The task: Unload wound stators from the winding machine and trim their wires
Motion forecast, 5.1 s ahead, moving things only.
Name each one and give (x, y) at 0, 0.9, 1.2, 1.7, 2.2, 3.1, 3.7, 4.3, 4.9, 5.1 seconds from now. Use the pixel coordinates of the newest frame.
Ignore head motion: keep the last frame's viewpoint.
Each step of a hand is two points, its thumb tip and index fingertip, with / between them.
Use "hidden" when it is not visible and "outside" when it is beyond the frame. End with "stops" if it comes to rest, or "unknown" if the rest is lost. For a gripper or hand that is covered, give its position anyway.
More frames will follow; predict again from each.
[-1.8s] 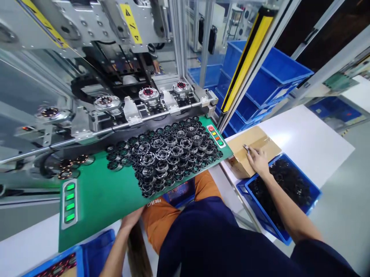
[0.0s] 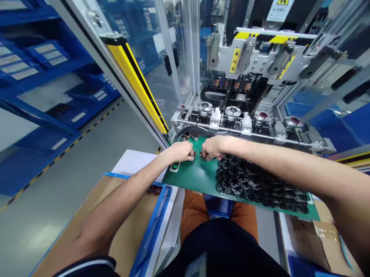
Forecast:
red-wound stator: (263, 115) (261, 115) (259, 115) (260, 115) (269, 94) (189, 159) (186, 158) stops
red-wound stator: (295, 120) (293, 120) (289, 121) (298, 113) (300, 169) (195, 161) hidden hidden (193, 161) (193, 161)
unwound silver and black stator core: hidden hidden hidden hidden hidden hidden (202, 145) (224, 177) (207, 177) (202, 178)
unwound silver and black stator core: hidden hidden hidden hidden hidden hidden (214, 149) (242, 177) (362, 208) (348, 217)
left hand: (192, 159)/(189, 158) (260, 120)/(260, 113) (264, 121)/(256, 119) (268, 120)/(256, 118) (272, 103)/(263, 102) (187, 165)/(189, 156) (208, 154)/(209, 153) (230, 195)/(222, 165) (212, 185)/(209, 162) unknown
right hand: (209, 160)/(210, 161) (295, 124)/(294, 118) (288, 131)/(286, 128) (291, 120)/(297, 128) (306, 181)/(301, 188) (197, 167)/(197, 157) (208, 153)/(211, 150) (232, 198)/(245, 160) (351, 218)/(362, 199) (337, 215)/(352, 210)

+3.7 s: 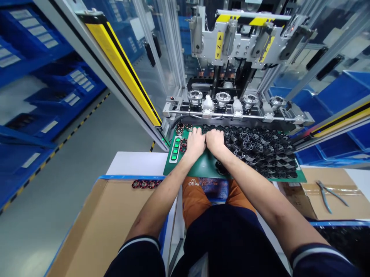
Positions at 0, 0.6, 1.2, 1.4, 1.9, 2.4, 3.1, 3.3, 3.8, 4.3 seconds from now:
unwound silver and black stator core: (198, 132) (225, 145) (208, 155) (203, 160) (195, 167) (192, 163) (199, 170) (185, 146) (195, 83) (193, 91)
unwound silver and black stator core: (209, 135) (242, 142) (336, 154) (327, 171) (304, 173) (313, 174) (308, 174) (324, 155) (226, 89) (223, 91)
left hand: (205, 140)/(206, 140) (234, 158)/(223, 135) (214, 162)/(209, 141) unknown
right hand: (204, 139)/(207, 137) (237, 160)/(242, 129) (330, 163)/(336, 147) (319, 171)/(330, 165) (300, 172)/(305, 171) (309, 173)/(311, 171) (303, 174)/(308, 174) (312, 158)/(323, 151) (225, 97)/(226, 86) (220, 93)/(224, 89)

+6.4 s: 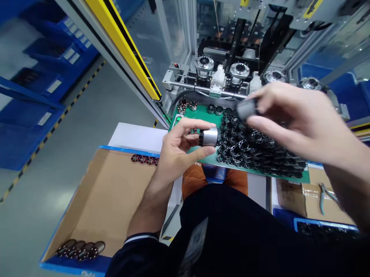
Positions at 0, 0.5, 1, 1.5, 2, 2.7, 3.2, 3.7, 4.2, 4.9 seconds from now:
unwound silver and black stator core: (209, 137) (206, 148) (206, 149) (205, 150) (212, 153) (263, 89) (280, 73) (274, 75) (277, 75) (277, 77)
unwound silver and black stator core: (247, 109) (357, 180) (318, 180) (335, 185) (320, 180) outside (329, 80) (323, 80) (319, 82) (317, 88)
left hand: (223, 150)/(212, 129) (209, 152)/(204, 142) unknown
right hand: (250, 125)/(255, 121) (336, 177)/(349, 169) (307, 179)/(311, 174) (321, 182)/(326, 181) (312, 178)/(316, 176) (365, 128)/outside (311, 84)/(312, 76) (300, 80)/(311, 76) (295, 98)/(303, 82) (306, 99)/(306, 82)

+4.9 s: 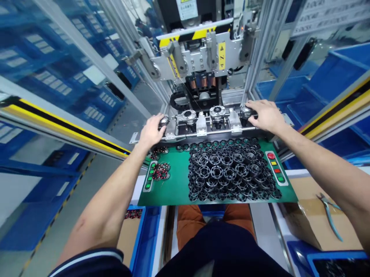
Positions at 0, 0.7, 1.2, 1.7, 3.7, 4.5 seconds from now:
red-wound stator: (164, 175) (164, 175) (164, 175) (164, 178) (223, 250) (218, 255)
right hand: (248, 117)/(243, 104) (230, 114)/(227, 99) (249, 115)/(245, 98) (298, 175)/(296, 162) (223, 257)/(226, 231) (219, 264)/(224, 230)

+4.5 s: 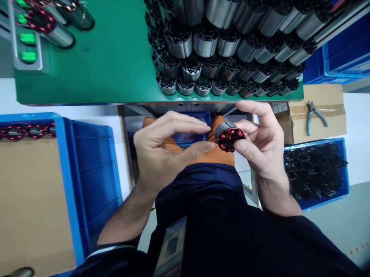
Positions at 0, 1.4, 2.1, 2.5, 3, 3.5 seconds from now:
red-wound stator: (230, 137) (202, 139) (199, 145) (190, 139) (190, 138) (195, 148)
left hand: (215, 138)/(211, 131) (212, 167)/(189, 123) (210, 152)/(211, 126) (212, 140)/(199, 127) (214, 144)/(199, 127) (220, 152)/(201, 136)
right hand: (231, 147)/(240, 103) (205, 145)/(209, 110) (208, 143)/(212, 133) (209, 154)/(215, 132) (212, 148)/(215, 141) (203, 147)/(200, 139)

